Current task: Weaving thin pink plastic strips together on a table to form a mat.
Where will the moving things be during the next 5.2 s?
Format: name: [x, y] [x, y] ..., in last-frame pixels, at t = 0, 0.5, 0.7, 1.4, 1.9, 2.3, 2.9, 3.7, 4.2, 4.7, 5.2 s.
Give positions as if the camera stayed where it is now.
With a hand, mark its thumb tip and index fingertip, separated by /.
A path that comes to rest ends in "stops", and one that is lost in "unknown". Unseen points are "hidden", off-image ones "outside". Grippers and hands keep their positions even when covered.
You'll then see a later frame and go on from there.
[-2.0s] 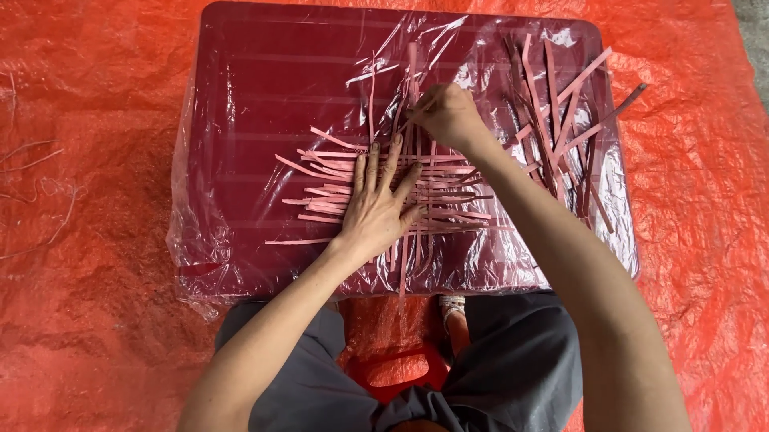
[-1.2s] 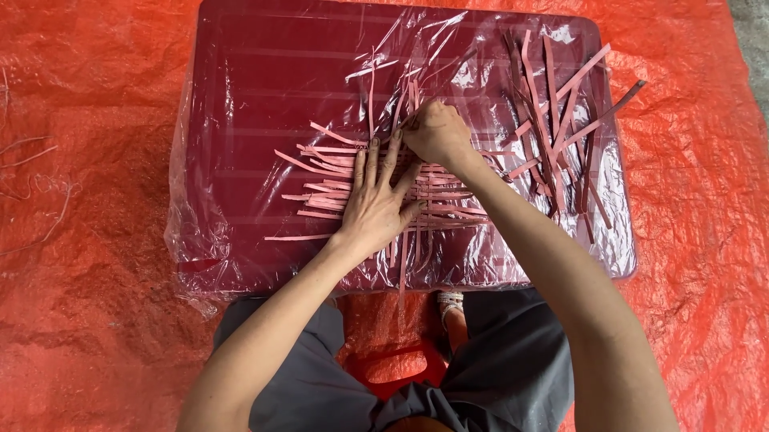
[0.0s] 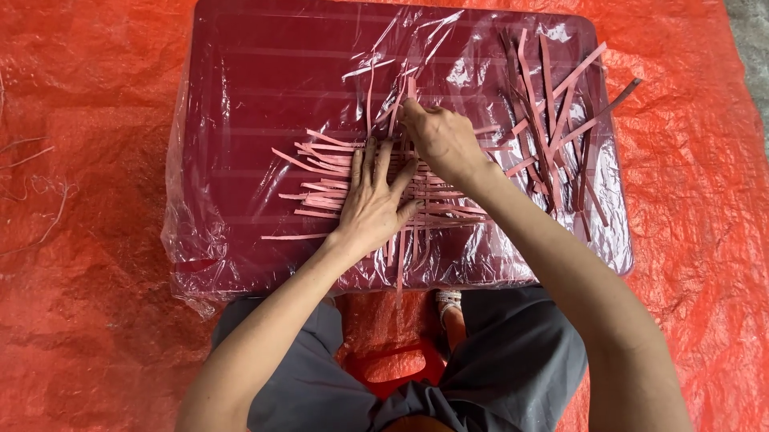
left hand: [423, 202]/[414, 162] [423, 203]/[413, 165] [423, 203]/[413, 165] [422, 203]/[411, 167] [423, 203]/[412, 160] [424, 200]/[408, 161] [398, 172]/[407, 165] [447, 385]/[497, 348] [439, 285]/[485, 200] [378, 177]/[393, 154] [416, 201]/[408, 156]
right hand: [406, 125]/[407, 124] [404, 142]/[407, 139] [405, 146]/[411, 144] [411, 151]/[404, 145] [416, 130]/[408, 112] [448, 141]/[439, 133] [441, 156]/[440, 145] [443, 153]/[441, 142] [451, 148]/[451, 137] [438, 155]/[435, 141] [436, 156]/[430, 144]

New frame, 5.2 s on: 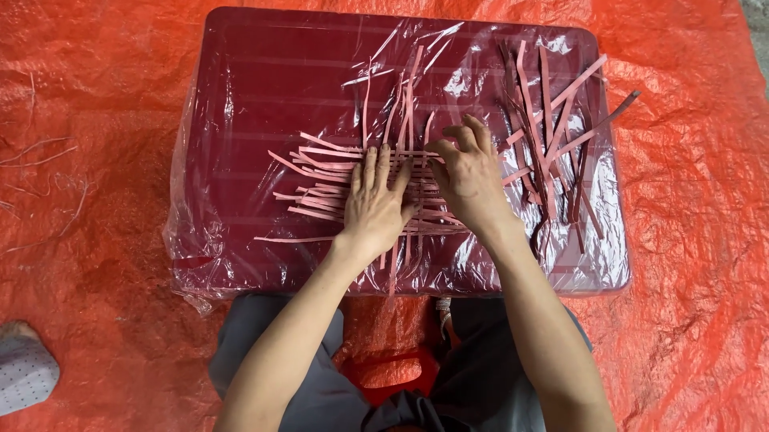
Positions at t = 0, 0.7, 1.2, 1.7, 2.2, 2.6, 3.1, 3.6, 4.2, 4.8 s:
right hand: [431, 163]/[425, 151] [412, 135]/[407, 133] [425, 138]/[421, 136] [420, 153]/[425, 138] [425, 151]/[431, 149] [429, 141]/[425, 134] [429, 125]/[428, 129] [419, 121]/[426, 129] [427, 115]/[431, 130] [436, 129]/[427, 120]

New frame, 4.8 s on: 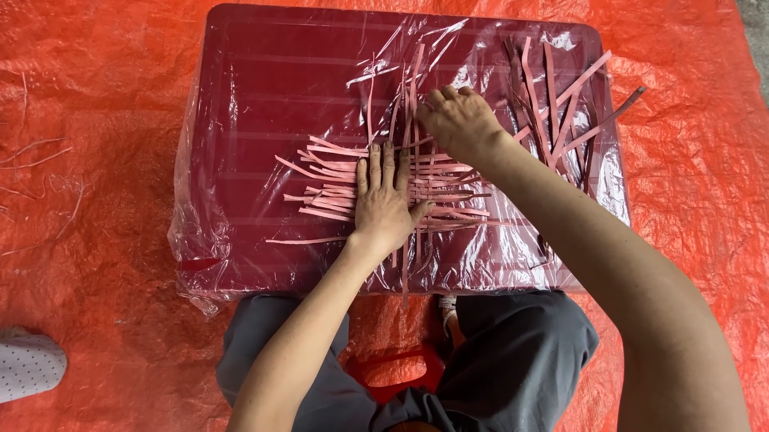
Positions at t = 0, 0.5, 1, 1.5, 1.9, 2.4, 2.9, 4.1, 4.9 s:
left hand: [433, 205]/[403, 156] [432, 196]/[404, 150] [431, 198]/[404, 152] [434, 198]/[403, 151] [435, 205]/[403, 154] [428, 209]/[404, 164] [368, 150]/[367, 118] [399, 184]/[386, 153] [377, 235]/[390, 175]
right hand: [445, 127]/[435, 118] [436, 127]/[427, 115] [438, 102]/[438, 129] [449, 130]/[462, 115] [425, 164]/[421, 149] [425, 160]/[418, 149] [451, 151]/[438, 141] [404, 200]/[410, 161] [402, 198]/[410, 158]

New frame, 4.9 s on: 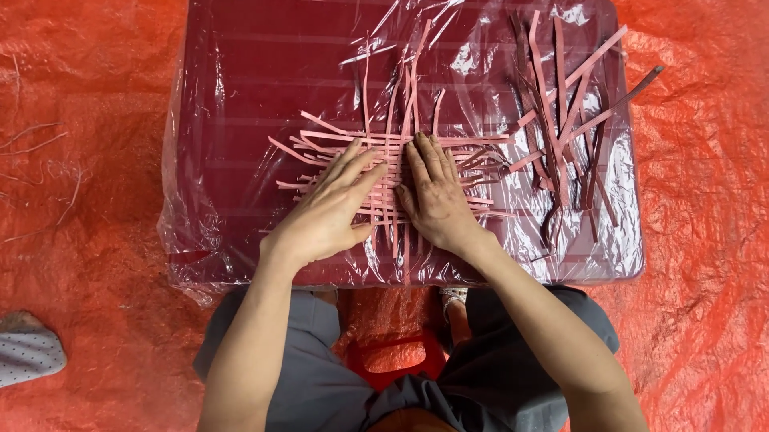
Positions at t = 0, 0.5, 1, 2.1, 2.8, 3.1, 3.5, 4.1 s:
left hand: [370, 230]/[383, 167] [362, 230]/[377, 181] [363, 227]/[377, 182] [373, 188]/[394, 157] [373, 185]/[399, 166] [386, 178]/[407, 164] [387, 179]/[406, 168] [384, 183]/[394, 158]
right hand: [397, 189]/[407, 147] [395, 189]/[404, 145] [395, 190]/[404, 147] [395, 192]/[407, 148] [450, 144]/[435, 114] [465, 153]/[448, 140] [474, 156]/[458, 145] [488, 145]/[470, 129]

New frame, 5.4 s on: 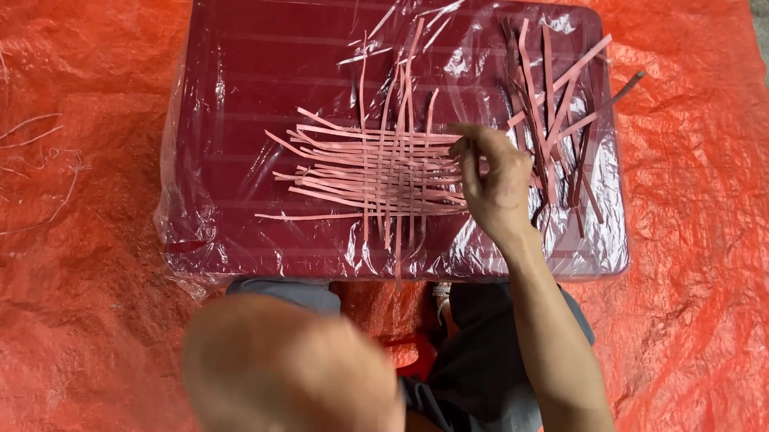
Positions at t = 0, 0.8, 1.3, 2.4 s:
left hand: [409, 359]/[410, 336] [380, 186]/[387, 155] [380, 161]/[388, 149] [397, 168]/[406, 155]
right hand: [469, 146]/[451, 134] [598, 123]/[598, 110] [534, 159]/[547, 157] [574, 126]/[573, 132]

